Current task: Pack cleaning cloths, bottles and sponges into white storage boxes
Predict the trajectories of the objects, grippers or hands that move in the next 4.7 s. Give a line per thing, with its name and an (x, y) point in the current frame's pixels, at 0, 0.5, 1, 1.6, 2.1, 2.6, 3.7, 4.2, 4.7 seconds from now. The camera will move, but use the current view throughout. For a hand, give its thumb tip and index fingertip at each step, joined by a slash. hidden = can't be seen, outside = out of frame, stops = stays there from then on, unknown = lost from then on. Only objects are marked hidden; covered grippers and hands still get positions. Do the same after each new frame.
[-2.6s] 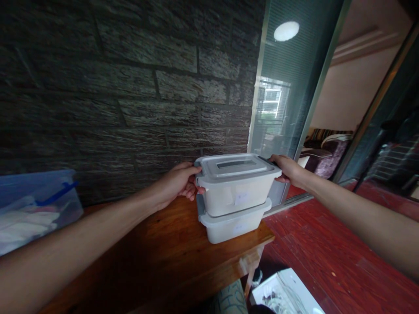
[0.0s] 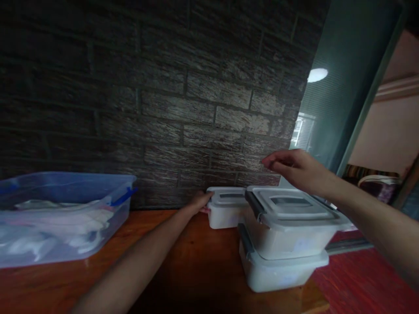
white storage box with grey latches: (228, 215) (168, 246) (172, 257) (165, 270) (165, 284) (158, 283) (156, 263) stops
white box lid with grey handle: (229, 195) (166, 219) (166, 228) (162, 233) (165, 242) (158, 241) (156, 192) (275, 156) (295, 186)
left hand: (215, 194)/(213, 196) (136, 216)/(131, 229) (133, 221)/(140, 221) (127, 228)/(131, 231) unknown
right hand: (266, 165)/(263, 169) (189, 199)/(199, 192) (199, 218)/(200, 220) (195, 222)/(195, 230) (204, 230)/(201, 244) (211, 231)/(207, 225) (207, 196)/(216, 175) (357, 154)/(319, 165) (339, 193)/(327, 189)

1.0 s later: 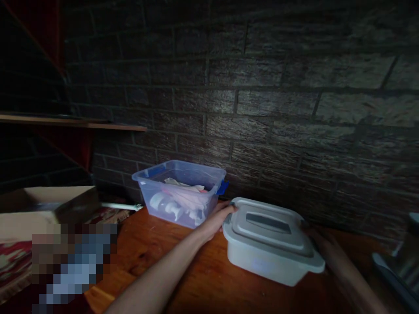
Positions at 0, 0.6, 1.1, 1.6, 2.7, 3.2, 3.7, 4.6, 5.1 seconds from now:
white storage box with grey latches: (268, 257) (263, 268) (264, 282) (259, 278) (253, 253) stops
white box lid with grey handle: (270, 227) (268, 231) (269, 241) (273, 241) (323, 194) outside outside outside outside
right hand: (303, 227)/(296, 227) (305, 232)/(302, 241) (317, 246)/(314, 262) (336, 254)/(316, 239) (390, 214)/(380, 182) unknown

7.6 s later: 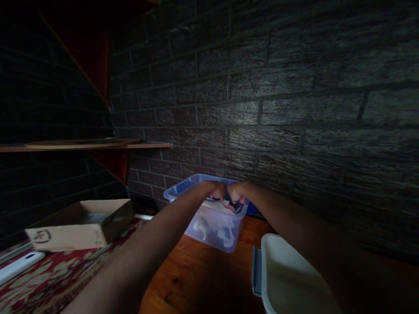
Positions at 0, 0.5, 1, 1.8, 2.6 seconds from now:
pink and grey cleaning cloth: (230, 206) (231, 208) (221, 181) (254, 185) (371, 268)
right hand: (229, 203)/(231, 200) (227, 209)/(228, 208) (222, 187)/(222, 182) (270, 165)/(260, 161) unknown

